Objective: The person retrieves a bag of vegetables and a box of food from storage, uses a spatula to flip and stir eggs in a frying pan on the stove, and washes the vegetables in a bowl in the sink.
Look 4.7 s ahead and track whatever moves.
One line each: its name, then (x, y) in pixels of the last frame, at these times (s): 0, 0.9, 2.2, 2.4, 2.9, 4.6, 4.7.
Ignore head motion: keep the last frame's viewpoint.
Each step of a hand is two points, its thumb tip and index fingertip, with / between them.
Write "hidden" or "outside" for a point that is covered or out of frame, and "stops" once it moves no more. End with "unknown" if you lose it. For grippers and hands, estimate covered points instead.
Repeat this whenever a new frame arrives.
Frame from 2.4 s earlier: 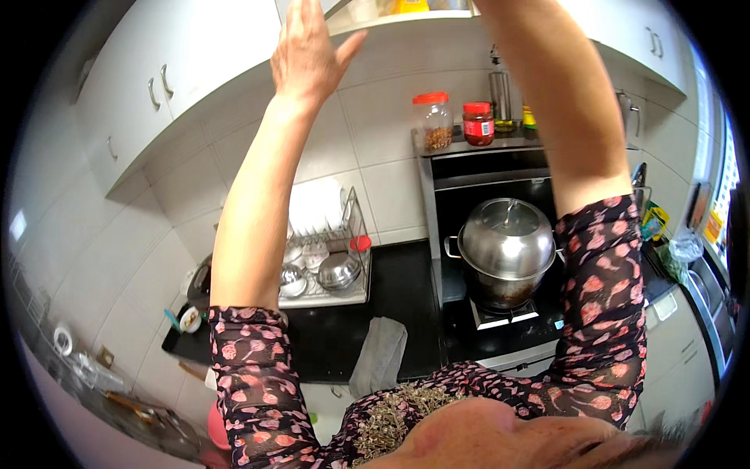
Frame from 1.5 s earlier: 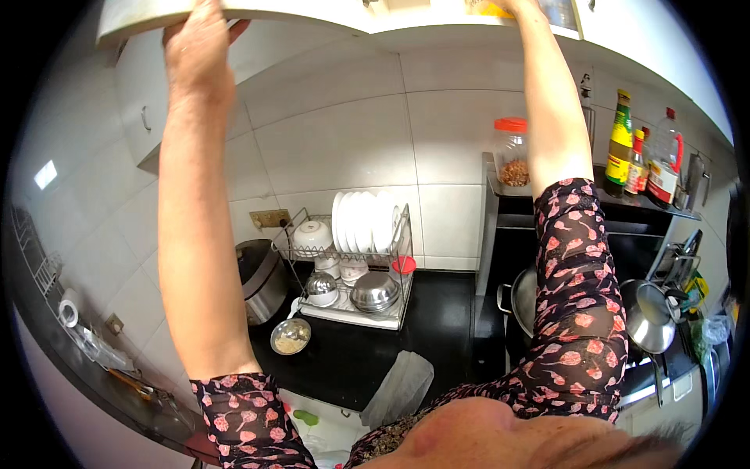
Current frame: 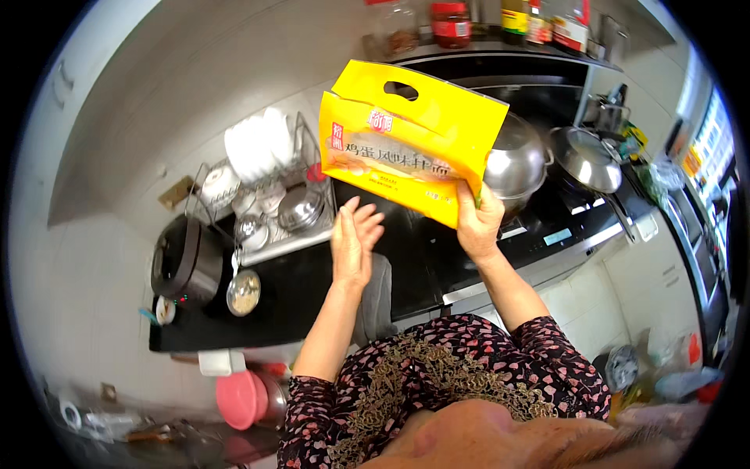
yellow noodle package: (408, 143) (312, 255) (325, 276) (325, 276) (325, 276) hidden hidden
clear plastic bag of leafy greens: (662, 178) (662, 178) (662, 178) (662, 178) (662, 178) (630, 167) (626, 167)
left hand: (328, 195)/(346, 195) (295, 284)/(302, 262) (275, 322)/(282, 321) (271, 304)/(275, 300) (322, 280)/(324, 274) (654, 123)/(655, 107) (655, 121)/(655, 107)
right hand: (461, 183)/(457, 171) (363, 291)/(343, 255) (384, 311)/(382, 314) (412, 298)/(409, 298) (467, 302)/(461, 301) (672, 198)/(670, 194) (671, 192)/(669, 190)

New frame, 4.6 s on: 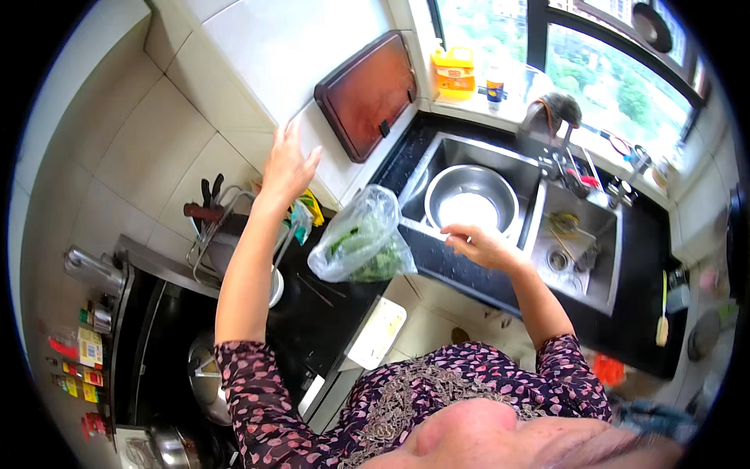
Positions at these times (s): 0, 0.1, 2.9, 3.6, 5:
perforated steel steamer plate: hidden hidden (392, 77) (358, 140) (397, 136)
domed steel pot lid: (168, 447) (168, 447) hidden hidden (222, 241)
clear plastic bag of leafy greens: (357, 238) outside stops
left hand: (309, 155)/(288, 124) (319, 136)/(299, 110) (321, 131)/(315, 141) (303, 164)/(310, 158) (194, 221)/(178, 219)
right hand: (452, 240)/(445, 233) (447, 225)/(440, 219) (415, 69)/(416, 65) (367, 161)/(374, 152) (421, 142)/(387, 124)

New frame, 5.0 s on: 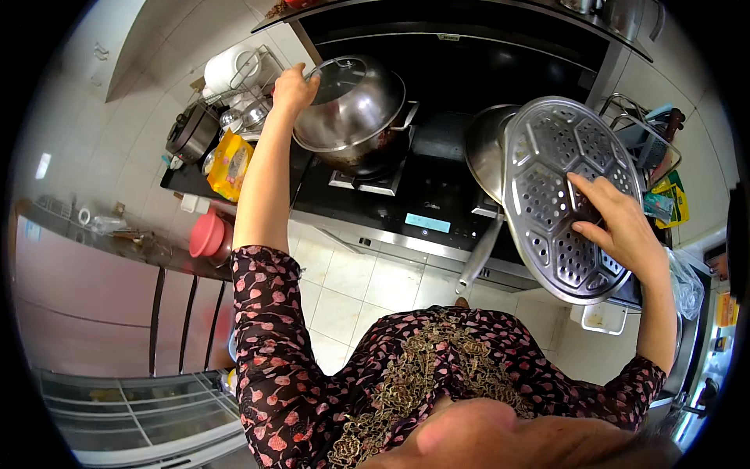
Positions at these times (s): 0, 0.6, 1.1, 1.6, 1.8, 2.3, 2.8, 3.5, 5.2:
perforated steel steamer plate: (572, 199) (530, 121) (479, 48) (418, 52) (421, 55) (333, 49) (333, 49) (333, 49) hidden
domed steel pot lid: (346, 100) (373, 67) (249, 162) (241, 300) (239, 316) (235, 282) (221, 275) (210, 260) (494, 36)
small steel bowl of food: hidden (222, 159) (222, 159) (222, 159) (222, 159) (222, 159) (248, 151) (214, 134) hidden
left hand: (319, 77)/(304, 64) (346, 16)/(343, 20) (191, 129)/(193, 139) (197, 295)/(201, 300) (200, 308)/(204, 314) (197, 274)/(201, 277) (204, 273)/(206, 274) (192, 256)/(193, 256) outside
right hand: (584, 230)/(577, 176) (546, 143)/(540, 95) (477, 61)/(468, 34) (411, 68)/(404, 48) (413, 69)/(404, 50) (238, 143)/(239, 131) (258, 147)/(260, 145) (226, 131)/(231, 119) (536, 413)/(546, 399)

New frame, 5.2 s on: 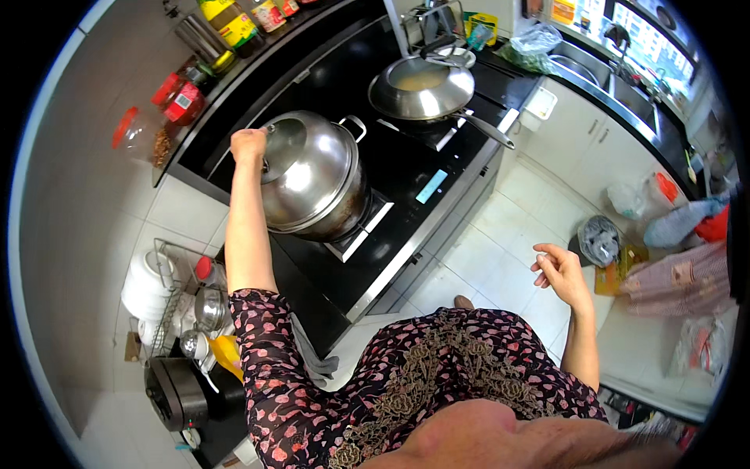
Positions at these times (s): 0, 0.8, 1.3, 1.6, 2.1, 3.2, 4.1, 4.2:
clear plastic bag of leafy greens: (530, 45) (530, 45) (530, 45) (530, 45) (530, 45) (537, 43) (560, 36) (564, 35)
left hand: (264, 128)/(261, 133) (376, 208)/(376, 211) (522, 207)/(515, 207) (537, 184)/(530, 186) (546, 135)/(540, 138) (507, 56)/(491, 50) (529, 51)/(532, 52) (538, 51)/(541, 53)
right hand: (540, 258)/(535, 252) (591, 270)/(586, 263) (614, 233)/(610, 227) (621, 203)/(616, 200) (625, 163)/(622, 164) (596, 95)/(594, 96) (581, 61)/(577, 66) (579, 57)/(576, 63)

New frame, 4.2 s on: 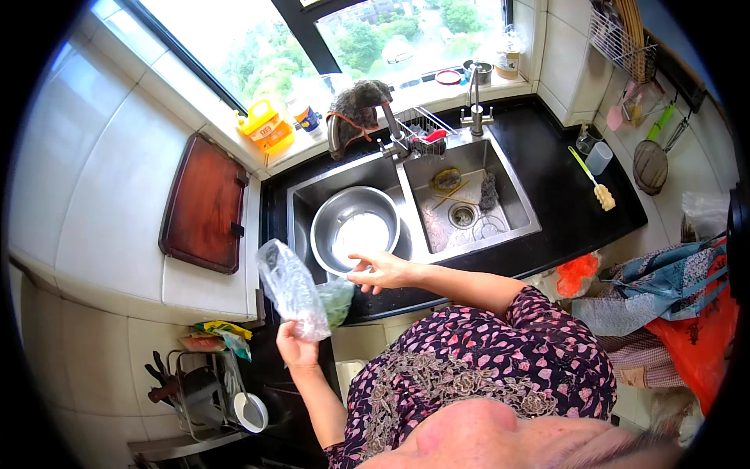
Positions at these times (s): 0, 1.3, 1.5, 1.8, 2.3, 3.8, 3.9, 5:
clear plastic bag of leafy greens: (295, 291) (358, 292) (363, 294) (361, 295) (358, 302) (379, 281) (371, 287) (395, 258)
left hand: (290, 321)/(295, 305) (317, 304)/(326, 297) (325, 310)/(328, 305) (324, 301)/(309, 292) (316, 278)/(320, 277) (367, 337)/(356, 324) (362, 337)/(350, 325) (361, 316)/(331, 304)
right hand: (349, 278)/(350, 256) (374, 257)/(371, 222) (369, 252)/(373, 244) (357, 245)/(357, 252) (346, 287)/(338, 264) (397, 283)/(388, 275) (397, 283)/(388, 276) (394, 274)/(362, 268)

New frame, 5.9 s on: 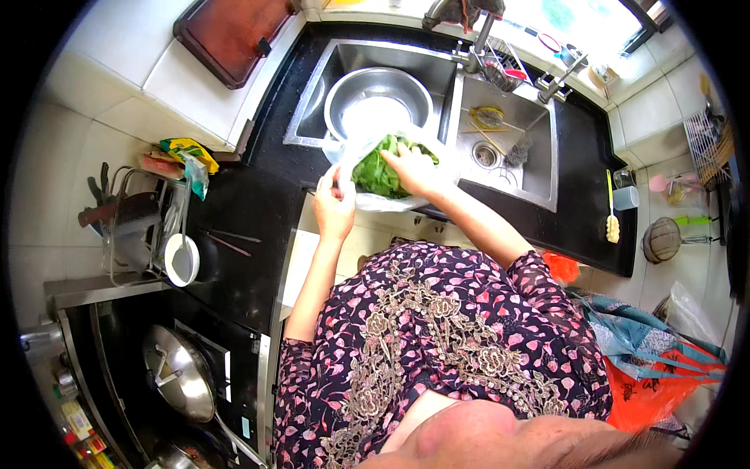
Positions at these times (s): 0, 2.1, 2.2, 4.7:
left hand: (351, 185)/(340, 165) (336, 193)/(331, 181) (337, 192)/(332, 181) (349, 179)/(338, 155)
right hand: (401, 166)/(383, 147) (439, 182)/(446, 157) (439, 182)/(446, 157) (421, 187)/(414, 146)

